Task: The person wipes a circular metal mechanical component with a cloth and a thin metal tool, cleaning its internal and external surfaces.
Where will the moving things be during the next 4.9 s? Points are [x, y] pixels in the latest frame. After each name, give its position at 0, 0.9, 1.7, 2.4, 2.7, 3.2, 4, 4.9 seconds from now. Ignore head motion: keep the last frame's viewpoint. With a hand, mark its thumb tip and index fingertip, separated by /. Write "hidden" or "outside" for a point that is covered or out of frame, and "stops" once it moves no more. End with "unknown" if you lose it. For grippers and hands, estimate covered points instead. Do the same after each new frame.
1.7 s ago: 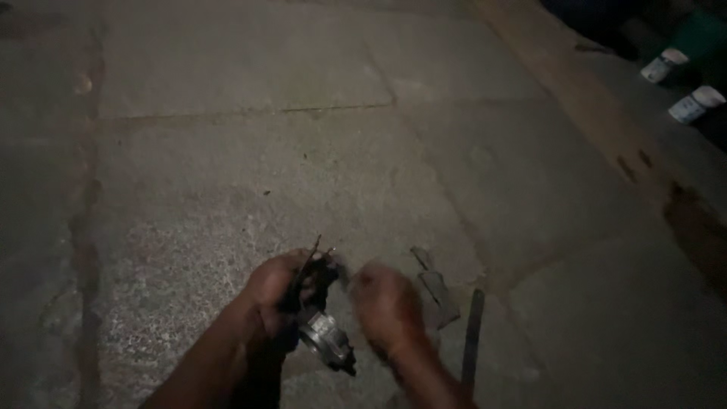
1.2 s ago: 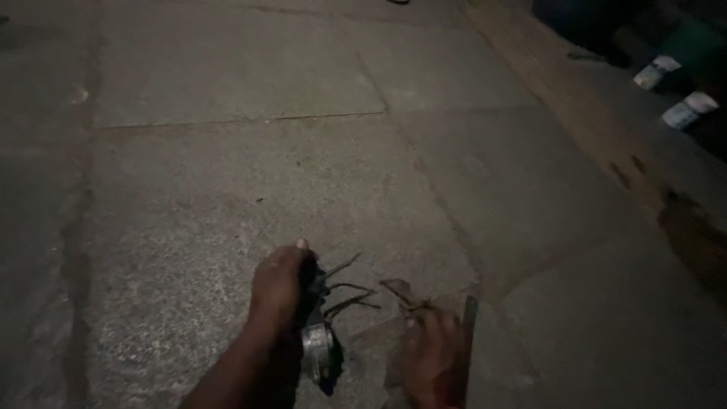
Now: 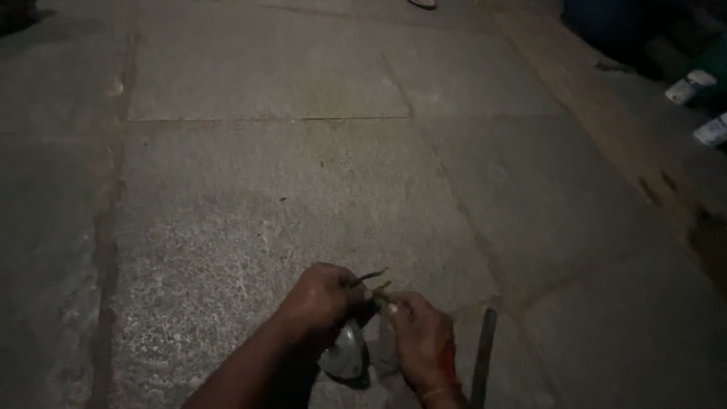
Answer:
round metal component with wires: [344, 352] [321, 350] [325, 353] [331, 350] [331, 357] [327, 356] [325, 348] [314, 359]
grey cloth rag: [390, 341] [443, 317] [386, 295] [379, 307] [414, 300] [377, 305] [437, 317] [477, 295]
short thin metal scraping tool: [357, 378] [357, 378] [357, 378] [357, 378] [357, 378] hidden hidden [432, 289]
left hand: [364, 293]/[360, 307] [354, 289]/[357, 300] [354, 277]/[354, 304] [354, 273]/[356, 297] [352, 277]/[351, 301] [354, 276]/[355, 302] [341, 269]/[347, 290] [342, 267]/[353, 277]
right hand: [392, 298]/[394, 298] [463, 272]/[457, 272] [397, 277]/[397, 283] [403, 312]/[402, 296] [443, 278]/[445, 263] [392, 273]/[386, 278] [476, 288]/[486, 263] [416, 301]/[411, 320]

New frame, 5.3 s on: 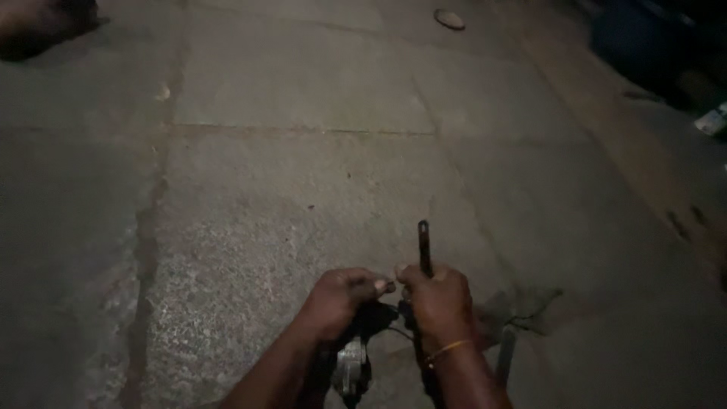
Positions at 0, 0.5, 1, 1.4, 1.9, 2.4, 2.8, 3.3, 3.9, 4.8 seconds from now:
round metal component with wires: [352, 366] [352, 377] [364, 375] [367, 382] [364, 378] [370, 379] [363, 379] [364, 372] [363, 375] [368, 370]
short thin metal scraping tool: [425, 254] [429, 261] [383, 277] [422, 268] [387, 278] [385, 281] [411, 278] [386, 280] [411, 272] [393, 267]
left hand: [382, 283]/[390, 290] [378, 287]/[389, 294] [376, 287]/[387, 292] [377, 291]/[388, 292] [379, 283]/[390, 290] [378, 284]/[391, 289] [367, 288]/[385, 294] [366, 283]/[377, 291] stops
right hand: [400, 268]/[401, 282] [404, 269]/[409, 285] [407, 298]/[395, 271] [429, 283]/[419, 261] [416, 307]/[406, 276] [410, 294]/[405, 272] [412, 294]/[411, 270] [411, 312]/[404, 280] [417, 279]/[409, 271] [409, 289]/[395, 261]

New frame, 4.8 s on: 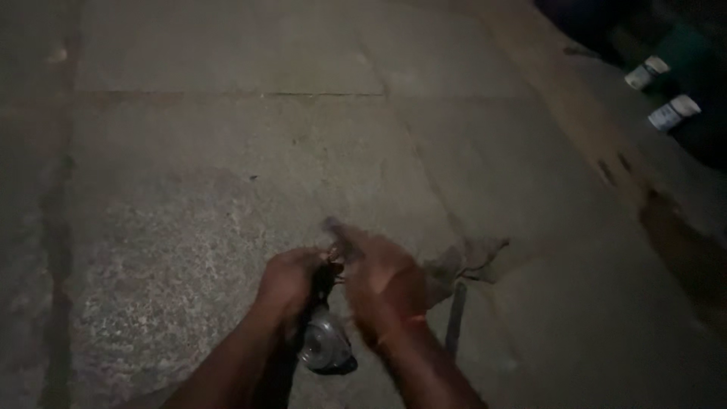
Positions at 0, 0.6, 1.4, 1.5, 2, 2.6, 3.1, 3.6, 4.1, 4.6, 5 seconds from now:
round metal component with wires: [325, 342] [328, 345] [328, 347] [323, 348] [325, 350] [320, 353] [310, 357] [321, 352] [323, 353] [320, 350] [323, 344]
short thin metal scraping tool: [342, 237] [336, 248] [336, 244] [369, 216] [365, 236] [341, 246] [327, 250] [387, 228] [405, 240] [339, 255] [348, 249]
left hand: [321, 256]/[337, 261] [324, 254]/[335, 266] [330, 258]/[339, 262] [325, 259]/[337, 261] [318, 262]/[338, 262] [324, 263]/[335, 271] [333, 267]/[343, 272] [334, 264]/[346, 277] [322, 264]/[340, 270] [321, 260]/[338, 266] [320, 255]/[335, 265]
right hand: [361, 259]/[346, 232] [359, 261]/[343, 238] [353, 255]/[341, 237] [375, 246]/[367, 231] [374, 257]/[374, 252] [341, 269]/[340, 257] [352, 270]/[362, 271] [395, 243]/[384, 264] [396, 263]/[403, 243] [363, 287]/[363, 254] [358, 274]/[361, 252]

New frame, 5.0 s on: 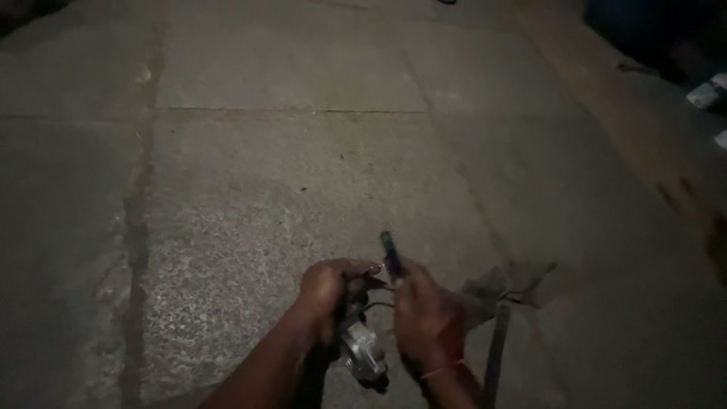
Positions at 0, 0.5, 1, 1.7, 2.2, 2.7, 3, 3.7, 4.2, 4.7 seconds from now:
grey cloth rag: [503, 289] [503, 289] [503, 289] [503, 289] [503, 289] [503, 289] [503, 289] [441, 264] [451, 266] [422, 273]
short thin metal scraping tool: [392, 258] [426, 253] [375, 263] [406, 245] [376, 254] [376, 236] [413, 273] [401, 378] stops
left hand: [362, 263]/[377, 273] [350, 268]/[379, 275] [349, 265]/[374, 269] [350, 266]/[371, 270] [356, 258]/[366, 270] [359, 261]/[372, 270] [345, 264]/[369, 265] [355, 270]/[366, 284] [355, 274]/[367, 286] [364, 271]/[374, 281]
right hand: [399, 283]/[401, 262] [426, 276]/[428, 275] [406, 286]/[405, 266] [407, 272]/[412, 253] [390, 279]/[390, 261] [387, 258]/[386, 241] [416, 299]/[419, 286] [429, 258]/[432, 241] [383, 278]/[380, 271] [472, 248]/[470, 241]

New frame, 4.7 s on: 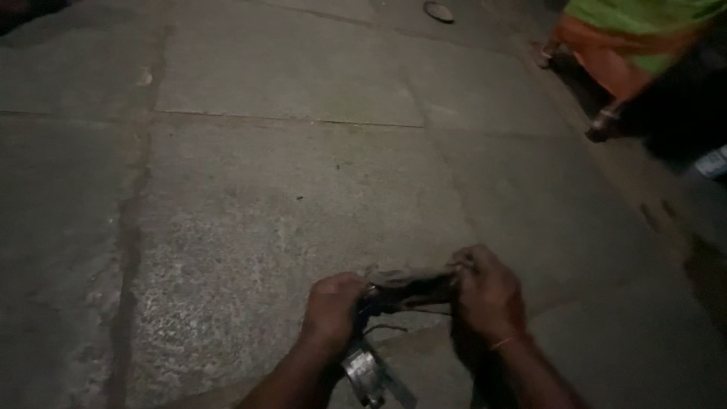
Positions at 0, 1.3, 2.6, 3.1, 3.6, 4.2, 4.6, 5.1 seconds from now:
round metal component with wires: [363, 374] [370, 359] [371, 362] [369, 364] [371, 367] [372, 370] [371, 367] [361, 366]
grey cloth rag: [418, 286] [468, 272] stops
left hand: [360, 282]/[371, 293] [361, 260]/[360, 253] [387, 293]/[395, 305] [370, 291]/[381, 284] [378, 300]/[385, 289] [386, 296]/[391, 285] [379, 275]/[387, 271] [377, 277]/[382, 273]
right hand: [467, 263]/[465, 255] [377, 347]/[387, 337] [374, 349]/[382, 341] [373, 355]/[378, 342] [374, 358]/[378, 342] [376, 360]/[380, 341] [378, 357]/[381, 345] [367, 359]/[378, 350]

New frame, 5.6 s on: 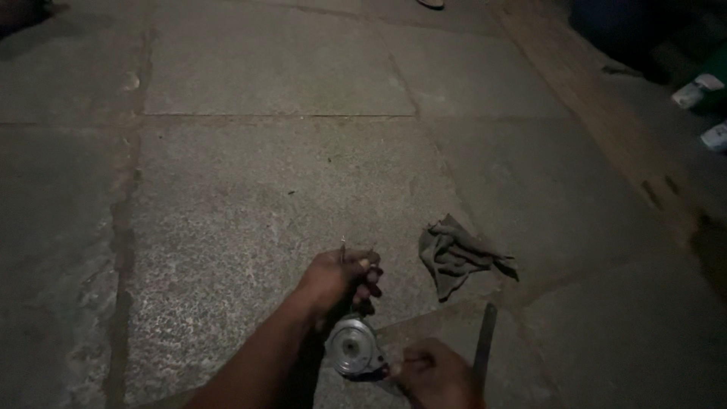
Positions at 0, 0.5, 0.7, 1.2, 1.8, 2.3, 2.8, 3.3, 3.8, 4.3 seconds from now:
short thin metal scraping tool: hidden hidden hidden [419, 365] [408, 245] [364, 251] [368, 241] [372, 243] [388, 236] [365, 237]
left hand: [364, 264]/[376, 264] [359, 265]/[373, 268] [363, 261]/[377, 259] [356, 263]/[370, 266] [360, 264]/[373, 265] [359, 263]/[370, 274] [346, 255]/[371, 270] [350, 258]/[369, 264] [347, 259]/[365, 263] [344, 253]/[355, 264]
right hand: [405, 365]/[414, 360] [381, 366]/[391, 370] [411, 332]/[416, 338] [430, 324]/[435, 317] [415, 268]/[414, 252] [393, 272]/[389, 246] [388, 271]/[386, 238] [391, 271]/[390, 249] [399, 267]/[405, 254] [374, 265]/[377, 265]

